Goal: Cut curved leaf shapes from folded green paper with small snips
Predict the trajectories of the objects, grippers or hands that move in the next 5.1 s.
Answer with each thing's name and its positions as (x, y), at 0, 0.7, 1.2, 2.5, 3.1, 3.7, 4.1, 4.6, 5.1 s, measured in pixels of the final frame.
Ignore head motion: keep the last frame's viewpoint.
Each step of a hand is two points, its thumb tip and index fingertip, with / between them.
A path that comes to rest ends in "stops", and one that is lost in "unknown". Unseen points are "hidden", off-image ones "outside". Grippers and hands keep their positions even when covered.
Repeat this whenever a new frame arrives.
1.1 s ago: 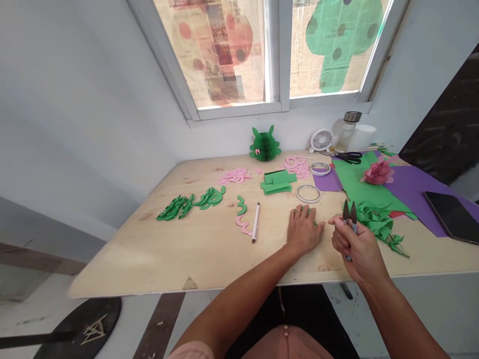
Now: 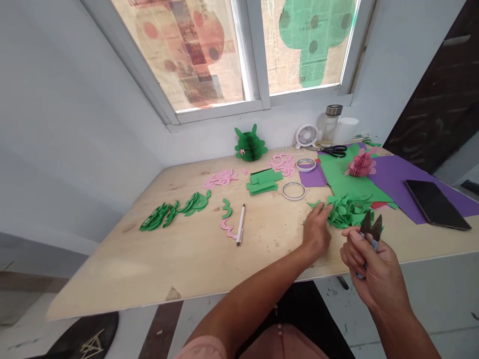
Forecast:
small blue-handled snips: (369, 240) (350, 235) (315, 221) (257, 203) stops
pink wavy paper template: (228, 229) (228, 229) (228, 229) (228, 229) (228, 229) (216, 237) (218, 234) (222, 220) (220, 214)
green wavy paper cutout: (227, 208) (227, 208) (227, 208) (224, 208) (210, 207) stops
bunch of small green paper scraps: (317, 206) (314, 203) (300, 211) hidden hidden hidden hidden hidden hidden
left hand: (325, 225)/(332, 205) (341, 221)/(345, 208) (261, 227)/(266, 228) (223, 217)/(222, 213) (207, 230)/(207, 228) (209, 249)/(211, 246) (210, 246)/(211, 247) (212, 224)/(213, 224) (208, 181)/(211, 183)
right hand: (349, 230)/(344, 235) (331, 229)/(328, 231) (300, 218)/(300, 222) (249, 205)/(249, 210) stops

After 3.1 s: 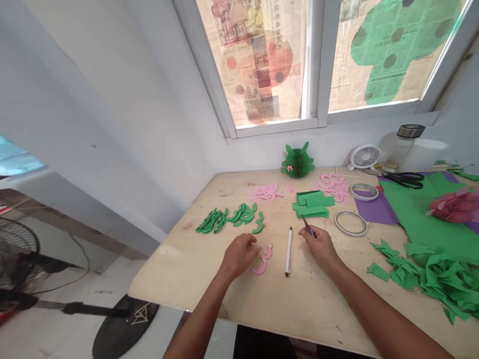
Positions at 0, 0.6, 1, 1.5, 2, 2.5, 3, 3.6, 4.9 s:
pink wavy paper template: (263, 261) (266, 257) (267, 255) (271, 240) (269, 233) stops
small pink paper piece: hidden hidden hidden hidden hidden hidden (258, 185) (282, 184) (289, 186)
left hand: (256, 248)/(256, 245) (257, 270)/(259, 266) (259, 266)/(259, 267) (262, 243)/(263, 243) (258, 195)/(260, 197) (259, 191)/(259, 194) (258, 185)/(258, 186) (280, 182)/(283, 182) (287, 274)/(288, 260)

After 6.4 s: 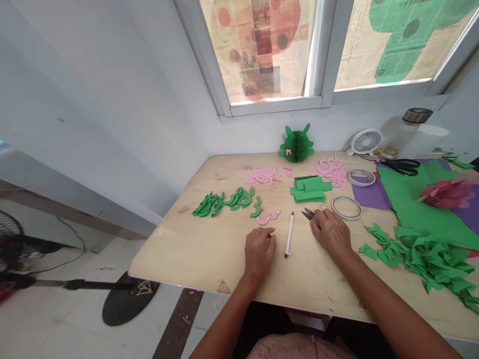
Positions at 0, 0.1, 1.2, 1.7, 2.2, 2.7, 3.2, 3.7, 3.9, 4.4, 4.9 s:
small blue-handled snips: (312, 217) (311, 217) (313, 219) (313, 218) (311, 218) (315, 225) (360, 240) (393, 238) (395, 241) (400, 250) (400, 250)
white pen: (289, 234) (289, 234) (289, 234) (289, 234) (289, 234) (289, 234) (289, 234) (289, 234) (289, 234) (288, 230) (300, 236)
left hand: (272, 239)/(275, 233) (267, 234)/(270, 228) (271, 224)/(271, 223) (271, 225)/(273, 225) (290, 239)/(290, 231) (284, 239)/(288, 231) (283, 239)/(286, 232) (283, 239)/(286, 232) (283, 239)/(286, 231) (282, 239)/(284, 231) (291, 241)/(291, 235)
right hand: (314, 221)/(315, 215) (314, 220)/(315, 215) (315, 220)/(314, 216) (315, 221)/(315, 216) (313, 222)/(312, 216) (318, 229)/(317, 219) (362, 244)/(362, 239) (390, 238)/(396, 237) (373, 237)/(374, 231) (306, 236)/(300, 223) (301, 233)/(295, 232)

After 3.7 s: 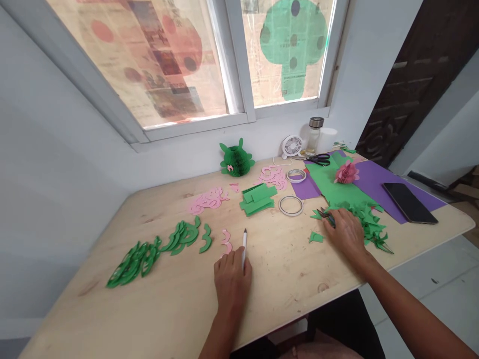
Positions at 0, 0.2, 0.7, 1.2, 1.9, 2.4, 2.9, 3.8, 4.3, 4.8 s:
small blue-handled snips: (327, 217) (329, 220) (334, 225) stops
white pen: (244, 250) (244, 250) (243, 250) (255, 252) (268, 234) (270, 233) (271, 231) (277, 225) stops
pink wavy paper template: (226, 240) (226, 240) (226, 240) (226, 240) (244, 240) (255, 245) (255, 243) (259, 244) stops
folded green paper strip: (260, 208) (260, 208) (260, 208) (260, 208) (260, 208) (260, 208) (260, 208) (258, 208) (258, 225) (262, 230)
left hand: (243, 261)/(244, 251) (242, 261)/(244, 251) (242, 261)/(243, 252) (249, 261)/(248, 254) (260, 270)/(255, 247) (260, 270)/(259, 247) (248, 254)/(249, 239) (244, 214)/(246, 217) (249, 244)/(252, 243) (262, 250)/(266, 251)
right hand: (325, 219)/(329, 216) (314, 224)/(314, 218) (263, 247)/(255, 236) (258, 247)/(253, 248) (261, 233)/(256, 229) (262, 232)/(257, 229) (263, 230)/(258, 227) (269, 221)/(263, 217) (265, 225)/(265, 214) (267, 226)/(268, 216)

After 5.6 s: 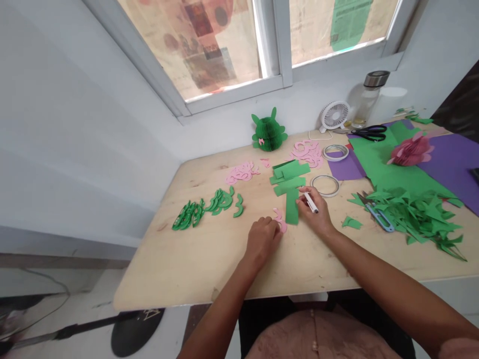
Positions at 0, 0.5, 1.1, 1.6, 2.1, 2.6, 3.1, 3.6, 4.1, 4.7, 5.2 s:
pink wavy paper template: (280, 220) (276, 217) (286, 213) (285, 215) (286, 215) (287, 206) (282, 204) stops
left hand: (278, 232)/(278, 236) (276, 232)/(280, 233) (281, 230)/(287, 229) (280, 230)/(287, 230) (286, 212)/(287, 214) (291, 203)/(288, 211) (289, 204)/(286, 210) stops
right hand: (299, 202)/(300, 191) (298, 203)/(298, 193) (292, 206)/(292, 195) (288, 209)/(289, 197) (290, 206)/(292, 195) (294, 199)/(296, 189) (292, 199)/(295, 191) stops

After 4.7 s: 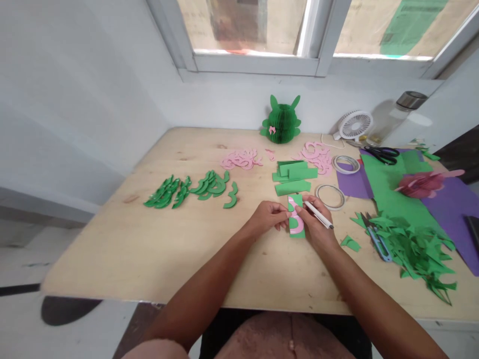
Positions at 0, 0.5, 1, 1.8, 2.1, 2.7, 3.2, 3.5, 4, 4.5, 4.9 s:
pink wavy paper template: (296, 216) (294, 216) (295, 217) (286, 202) stops
folded green paper strip: (296, 216) (296, 217) (296, 217) (286, 204) stops
left hand: (295, 215)/(290, 221) (293, 215)/(290, 221) (294, 216)/(290, 220) (284, 203)/(282, 207) stops

